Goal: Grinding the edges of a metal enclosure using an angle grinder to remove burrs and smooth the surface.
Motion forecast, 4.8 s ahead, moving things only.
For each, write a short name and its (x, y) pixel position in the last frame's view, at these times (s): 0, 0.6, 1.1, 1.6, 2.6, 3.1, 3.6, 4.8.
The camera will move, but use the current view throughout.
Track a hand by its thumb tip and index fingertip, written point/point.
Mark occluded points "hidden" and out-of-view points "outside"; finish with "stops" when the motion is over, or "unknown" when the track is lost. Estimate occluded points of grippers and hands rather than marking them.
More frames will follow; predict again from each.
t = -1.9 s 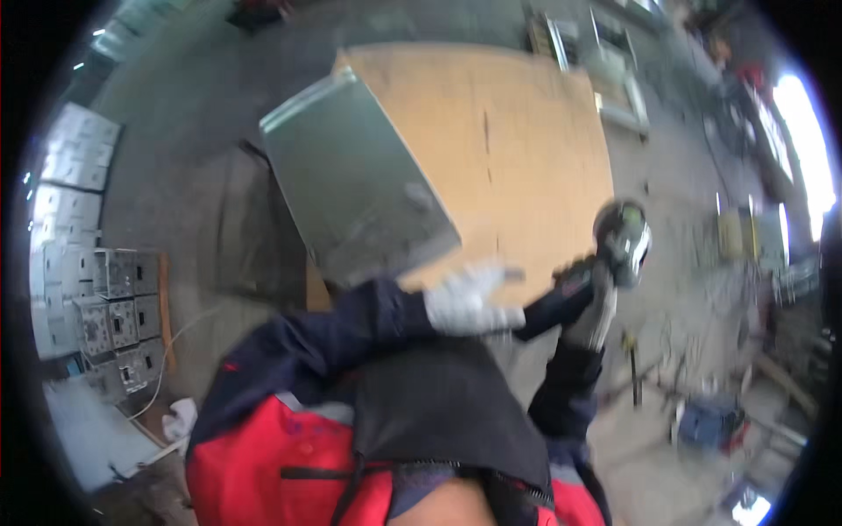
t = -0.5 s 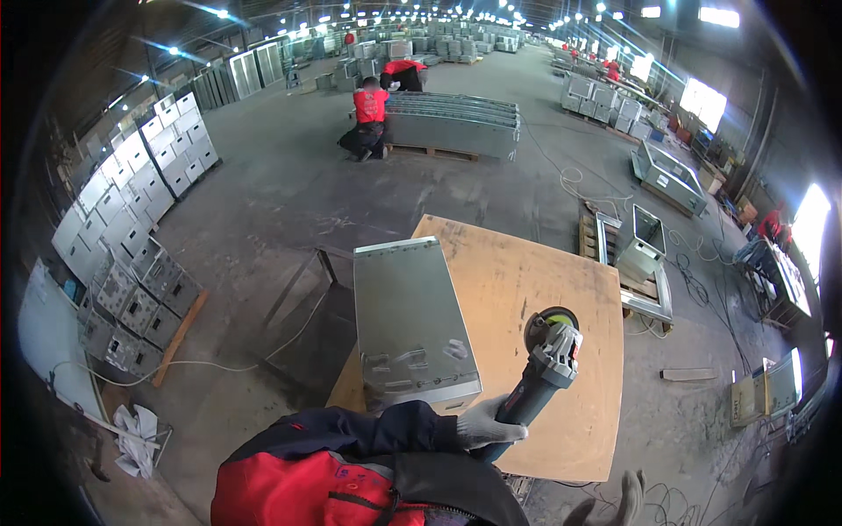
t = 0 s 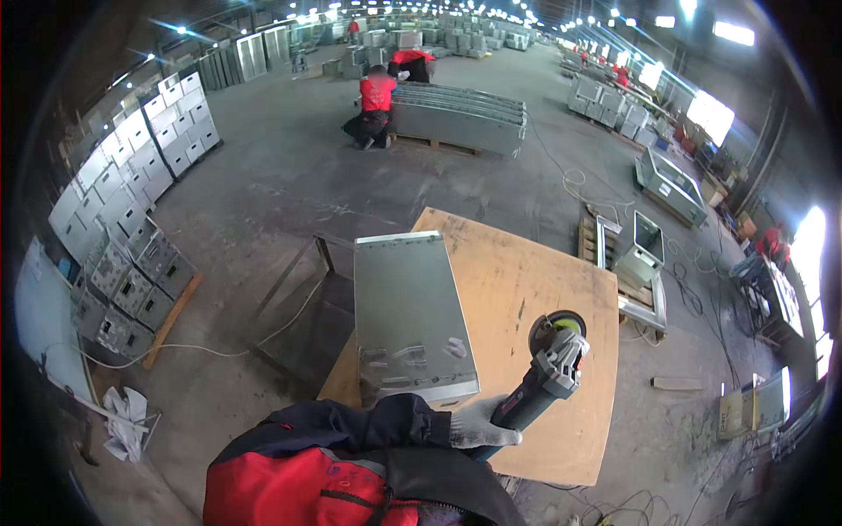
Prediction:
angle grinder: (545, 379) (552, 386) (576, 396) (505, 401) (496, 390) stops
left hand: (518, 441)/(522, 412) (523, 440)/(533, 409) (528, 435)/(535, 419) (528, 447)/(542, 429) (520, 428)/(530, 420) (519, 431)/(531, 422) (520, 426)/(533, 417) (519, 421)/(531, 415)
right hand: (563, 506)/(575, 507) (533, 416)/(526, 391) (547, 410)/(553, 388) (502, 457)/(509, 436) (491, 444)/(491, 429) (490, 448)/(491, 432) (493, 444)/(491, 431) (490, 440)/(491, 430)

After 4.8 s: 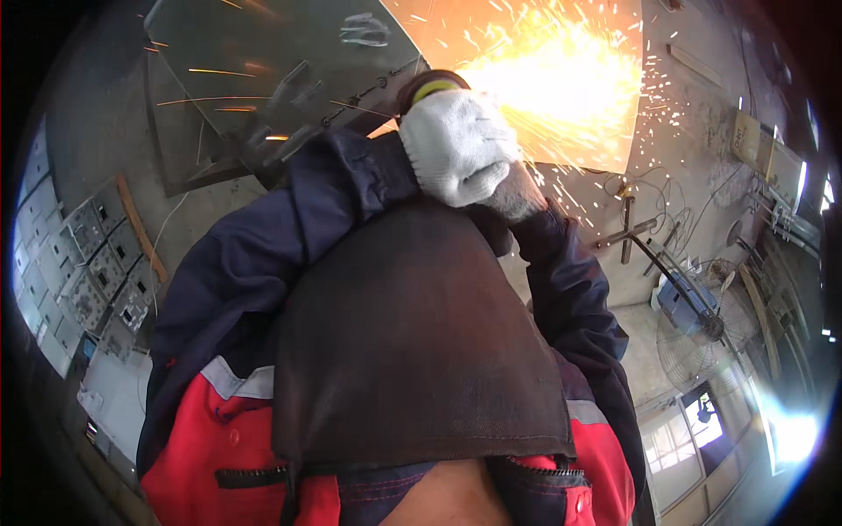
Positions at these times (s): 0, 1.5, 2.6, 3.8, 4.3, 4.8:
angle grinder: (435, 89) (433, 82) (433, 87) (458, 79) (427, 64) (429, 65)
left hand: (497, 165)/(517, 155) (484, 161)/(510, 147) (484, 168)/(502, 146) (538, 153)/(539, 132) (523, 115)/(519, 105) (511, 111)/(517, 99)
right hand: (455, 180)/(452, 158) (449, 186)/(448, 153) (452, 188)/(450, 151) (501, 160)/(494, 132) (483, 150)/(472, 124) (487, 150)/(472, 125)

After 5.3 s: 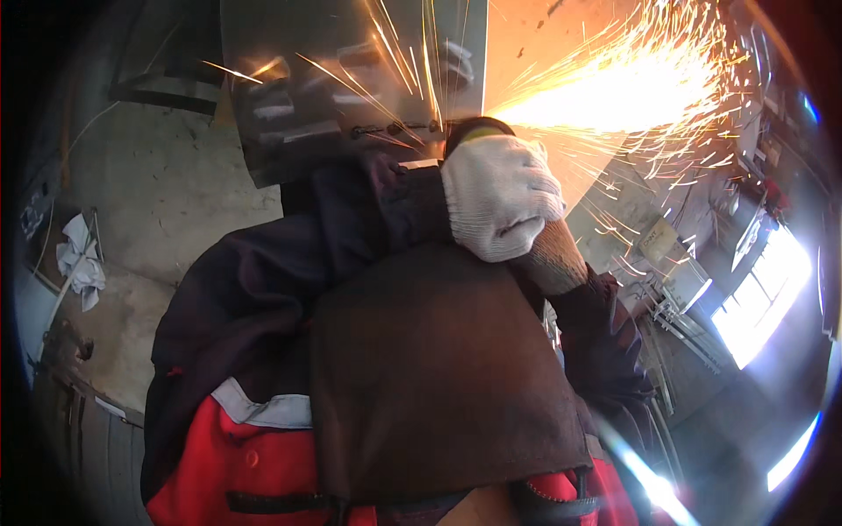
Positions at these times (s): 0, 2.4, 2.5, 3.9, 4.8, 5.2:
angle grinder: (480, 131) (482, 147) (483, 142) (452, 129) (401, 119) (390, 121)
left hand: (526, 219)/(554, 217) (529, 222)/(550, 214) (527, 218)/(550, 211) (506, 206)/(534, 194) (468, 210)/(492, 183) (461, 221)/(477, 179)
right hand: (491, 224)/(490, 194) (484, 238)/(491, 200) (485, 236)/(492, 199) (482, 220)/(477, 190) (455, 221)/(445, 192) (444, 220)/(435, 192)

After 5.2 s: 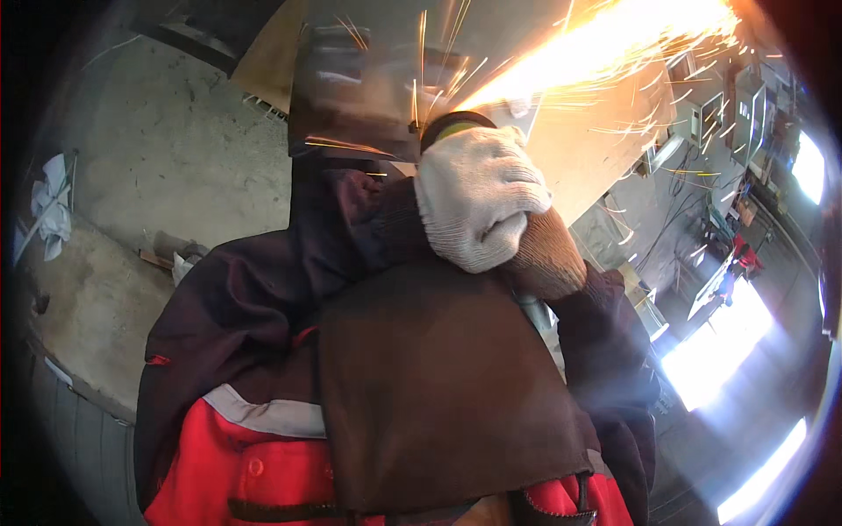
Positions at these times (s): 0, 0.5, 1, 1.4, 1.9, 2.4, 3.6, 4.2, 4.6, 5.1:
angle grinder: (458, 126) (449, 124) (451, 119) (445, 121) (476, 133) (475, 133) (562, 242) (565, 254) (553, 277) (550, 265)
grey sheet-metal enclosure: (414, 68) (414, 68) (414, 68) (414, 68) (414, 68) (414, 68) (414, 50) outside outside (343, 96)
left hand: (513, 232)/(535, 199) (496, 214)/(532, 197) (508, 224)/(532, 207) (501, 221)/(528, 203) (516, 223)/(541, 210) (508, 221)/(545, 214) (276, 60)/(282, 74) (485, 159)/(499, 141) (455, 150)/(459, 138) (442, 233)/(445, 216)
right hand: (479, 230)/(472, 203) (471, 231)/(466, 195) (478, 231)/(473, 199) (476, 234)/(474, 200) (486, 235)/(484, 206) (484, 231)/(489, 203) (563, 237)/(555, 223) (569, 247)/(560, 237) (566, 271)/(555, 263) (557, 264)/(548, 256)

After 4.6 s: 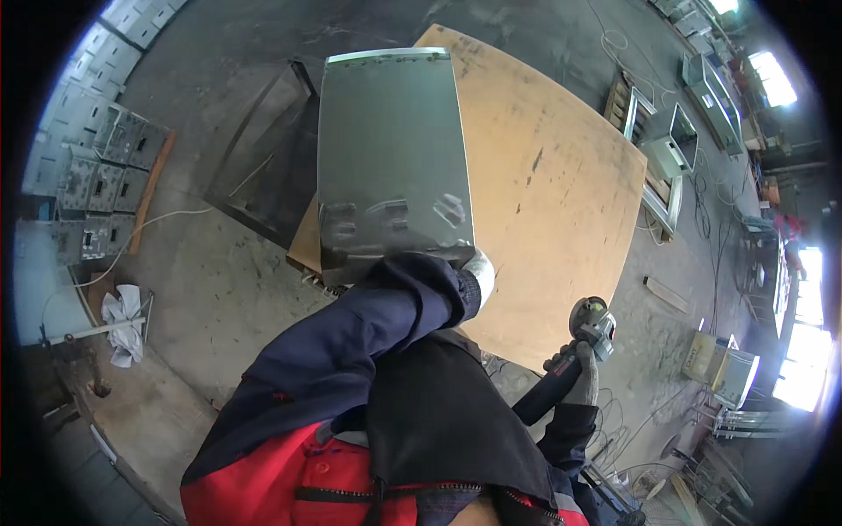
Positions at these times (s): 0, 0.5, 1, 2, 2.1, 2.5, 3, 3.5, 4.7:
angle grinder: (575, 355) (563, 343) (456, 290) (422, 276) (413, 271) (402, 267) (407, 272) (389, 266) (374, 266)
grey sheet-metal enclosure: (395, 160) (346, 245) stops
left hand: (462, 284)/(464, 275) (452, 341)/(452, 329) (507, 367)/(520, 329) (464, 322)/(473, 315) (455, 313)/(464, 305) (440, 308)/(450, 299) (442, 313)/(452, 300) (427, 307)/(433, 297) (404, 305)/(416, 292)
right hand: (583, 343)/(574, 343) (566, 338)/(560, 336) (480, 358)/(476, 331) (454, 342)/(451, 316) (453, 339)/(448, 315) (447, 333)/(439, 318) (443, 337)/(438, 320) (440, 329)/(434, 312) (418, 336)/(416, 313)

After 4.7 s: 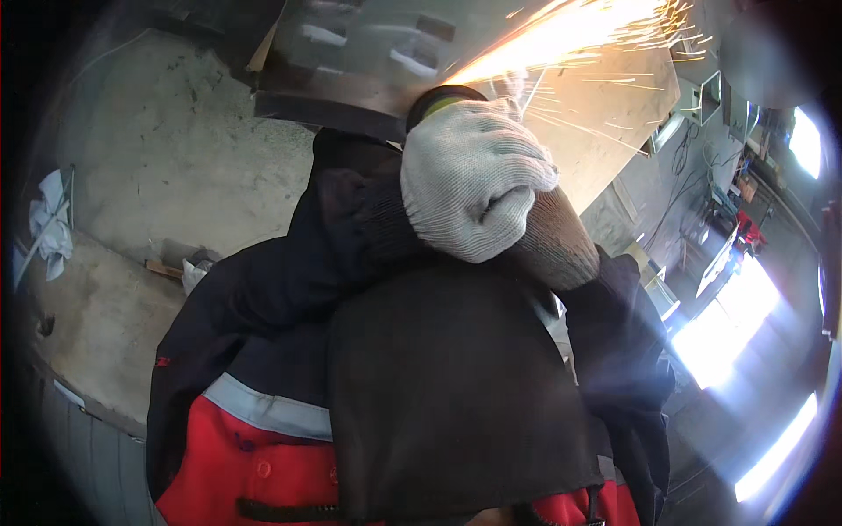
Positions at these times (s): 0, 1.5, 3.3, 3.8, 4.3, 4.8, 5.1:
angle grinder: (447, 101) (492, 153) (479, 120) (513, 199) (483, 180) (520, 213) (530, 217)
left hand: (515, 187)/(549, 180) (518, 244)/(545, 254) (514, 211)/(542, 207) (543, 297)/(549, 279) (516, 286)/(530, 266) (516, 305)/(541, 300) (524, 300)/(547, 296)
right hand: (481, 212)/(478, 177) (467, 244)/(470, 213) (464, 234)/(478, 193) (495, 281)/(500, 253) (461, 270)/(462, 241) (483, 266)/(478, 251) (509, 249)/(501, 234)

